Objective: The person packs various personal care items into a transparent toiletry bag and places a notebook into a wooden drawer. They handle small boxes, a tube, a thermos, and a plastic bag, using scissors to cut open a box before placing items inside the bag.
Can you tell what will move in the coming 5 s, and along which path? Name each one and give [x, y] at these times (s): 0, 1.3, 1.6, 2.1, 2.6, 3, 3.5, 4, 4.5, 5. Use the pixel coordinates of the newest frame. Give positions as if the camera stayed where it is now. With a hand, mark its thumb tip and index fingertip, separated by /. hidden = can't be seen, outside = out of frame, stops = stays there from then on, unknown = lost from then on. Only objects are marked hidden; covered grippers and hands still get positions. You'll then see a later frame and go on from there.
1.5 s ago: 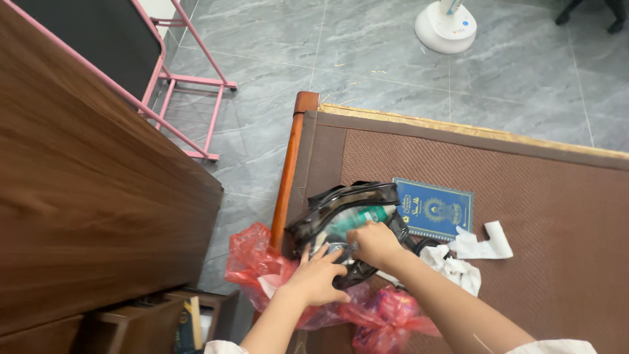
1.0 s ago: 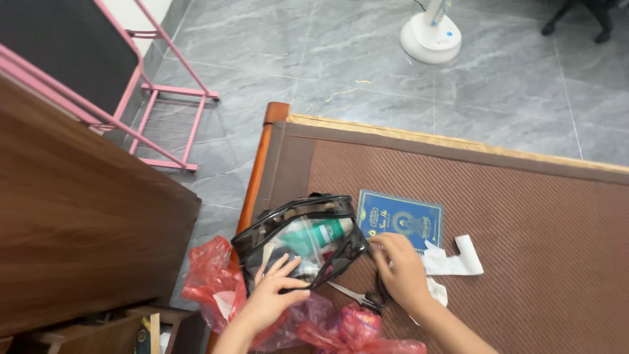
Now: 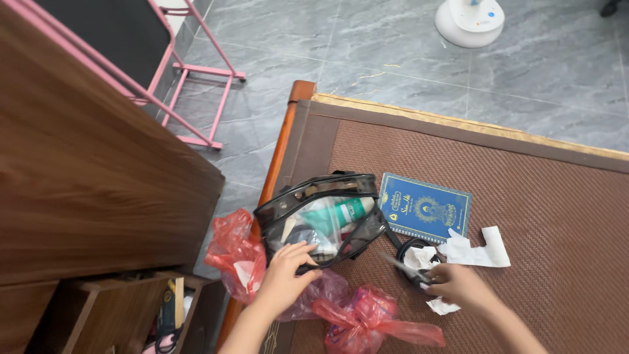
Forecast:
transparent black-trimmed toiletry bag: [320, 218] [318, 215] [313, 216] [323, 222] [319, 219] [323, 220] [313, 216] [327, 221] [323, 205] [333, 210]
black-handled scissors: [413, 272] hidden [385, 261] stops
left hand: [317, 274]/[312, 268] [268, 239]/[270, 241] [277, 241]/[274, 240] [271, 249]/[276, 237] [275, 245]/[272, 241] [266, 246]/[265, 238] [257, 244]/[255, 237] [269, 237]/[267, 218] [319, 261]/[332, 206] [323, 257]/[335, 205]
right hand: [431, 292]/[431, 283] [318, 262]/[313, 245] [274, 247]/[272, 238] [280, 243]/[288, 243] [284, 241]/[292, 238] [340, 215]/[347, 212] [370, 204]/[376, 202] [390, 209]/[387, 211] [436, 236]/[460, 233] [442, 229]/[452, 238]

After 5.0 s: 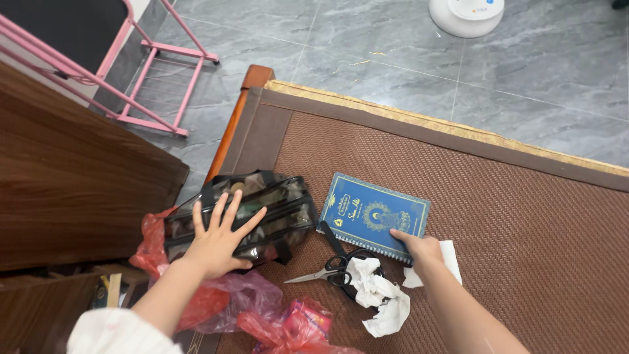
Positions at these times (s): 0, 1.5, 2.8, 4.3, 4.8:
transparent black-trimmed toiletry bag: [246, 221] [195, 260] stops
blue spiral notebook: [375, 216] outside outside outside outside
wooden drawer: [49, 310] outside outside stops
left hand: [248, 270]/[263, 211] outside outside outside outside
right hand: [393, 233]/[407, 242] outside outside outside outside

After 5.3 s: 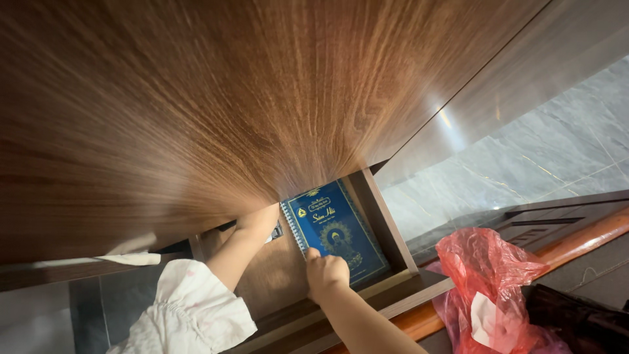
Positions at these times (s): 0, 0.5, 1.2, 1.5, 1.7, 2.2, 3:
transparent black-trimmed toiletry bag: [580, 320] [580, 320] [580, 320] [580, 320] [580, 320] [580, 320] outside
blue spiral notebook: [336, 236] [302, 238] [323, 229] stops
small white and orange plastic box: hidden hidden hidden hidden hidden [361, 218] outside
black cable bundle: hidden hidden [343, 220] [280, 202] stops
left hand: [272, 205]/[272, 189] [272, 203]/[272, 186] [302, 209]/[303, 201] [328, 166]/[319, 152] [309, 152]/[296, 136] [360, 226]/[359, 212] outside
right hand: [317, 292]/[319, 262] [284, 292]/[279, 271] [365, 259]/[376, 260] [355, 255]/[362, 253] [354, 244]/[360, 243] [377, 209]/[373, 201] outside

